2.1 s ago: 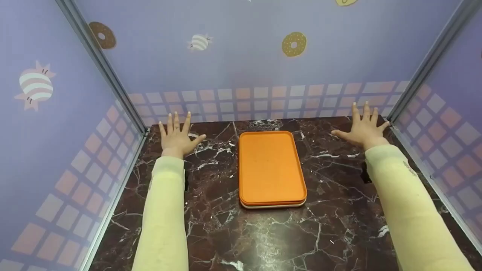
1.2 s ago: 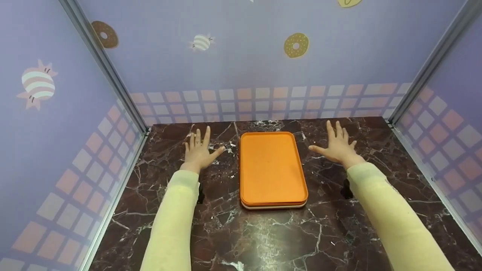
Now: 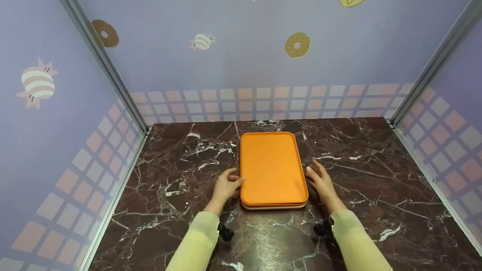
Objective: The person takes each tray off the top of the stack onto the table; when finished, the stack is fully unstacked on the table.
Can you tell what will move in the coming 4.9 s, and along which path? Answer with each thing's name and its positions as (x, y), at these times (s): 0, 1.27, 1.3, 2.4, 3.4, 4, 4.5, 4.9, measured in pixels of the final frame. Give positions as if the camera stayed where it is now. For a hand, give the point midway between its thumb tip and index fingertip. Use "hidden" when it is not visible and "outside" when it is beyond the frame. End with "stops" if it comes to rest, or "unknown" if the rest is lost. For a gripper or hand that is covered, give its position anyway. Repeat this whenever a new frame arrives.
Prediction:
light orange tray: (271, 166) (272, 166) (272, 166) (267, 164) (260, 166) (252, 167) (234, 163) (215, 163)
left hand: (238, 169) (241, 180) (241, 180) (234, 175) (229, 182) (218, 183) (200, 184) (180, 184)
right hand: (307, 161) (298, 172) stops

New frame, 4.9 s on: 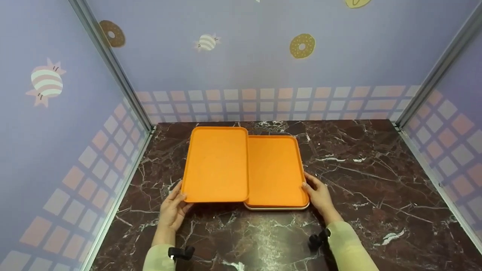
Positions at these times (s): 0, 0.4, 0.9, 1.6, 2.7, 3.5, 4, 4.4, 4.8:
light orange tray: (218, 163) (195, 160) (175, 163) (168, 166) (160, 169) stops
left hand: (183, 183) (160, 183) (143, 184) (130, 186) (122, 196) (116, 195) (116, 198) (124, 194) (161, 176)

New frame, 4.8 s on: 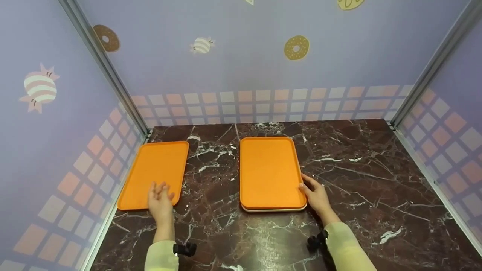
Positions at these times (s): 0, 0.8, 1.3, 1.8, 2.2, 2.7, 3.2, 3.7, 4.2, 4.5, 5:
light orange tray: (270, 171) (270, 171) (270, 171) (270, 170) (269, 169) (267, 168) (265, 168) (260, 164) (244, 160) (233, 160) (214, 163)
left hand: (158, 180) (224, 181) (239, 187) (239, 189) (238, 185) (236, 182) (233, 183) (227, 181) (210, 179) (199, 179) (181, 181)

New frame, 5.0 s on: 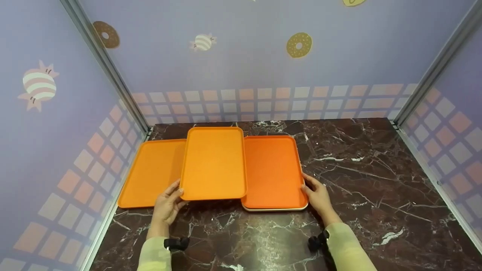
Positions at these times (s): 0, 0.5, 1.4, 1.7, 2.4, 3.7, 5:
light orange tray: (215, 162) (206, 166) (212, 170) stops
left hand: (181, 180) (171, 183) (177, 183) (179, 183) (178, 185) (209, 176) (244, 190)

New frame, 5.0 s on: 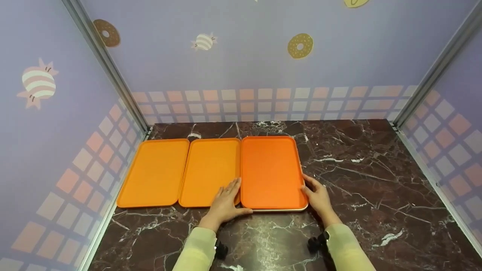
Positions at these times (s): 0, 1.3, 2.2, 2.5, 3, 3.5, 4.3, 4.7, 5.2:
red-orange tray: (271, 171) (271, 171) (279, 172) (281, 171) (286, 171) (294, 169) (324, 166) (335, 166) (336, 168)
right hand: (298, 177) (300, 181) (310, 179) (311, 181) (316, 182) (324, 181) (357, 179) (368, 179) (369, 179)

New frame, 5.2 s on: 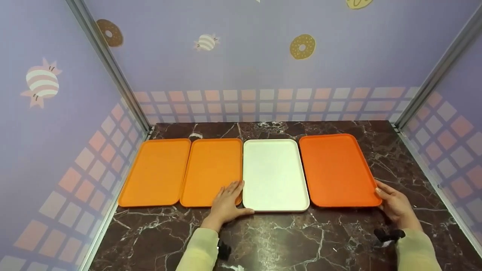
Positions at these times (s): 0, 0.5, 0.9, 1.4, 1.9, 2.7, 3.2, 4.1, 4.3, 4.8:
right hand: (371, 180) (367, 180) (364, 180) (365, 182) (364, 185) (365, 184) (366, 175) (338, 174) (330, 175) (313, 178)

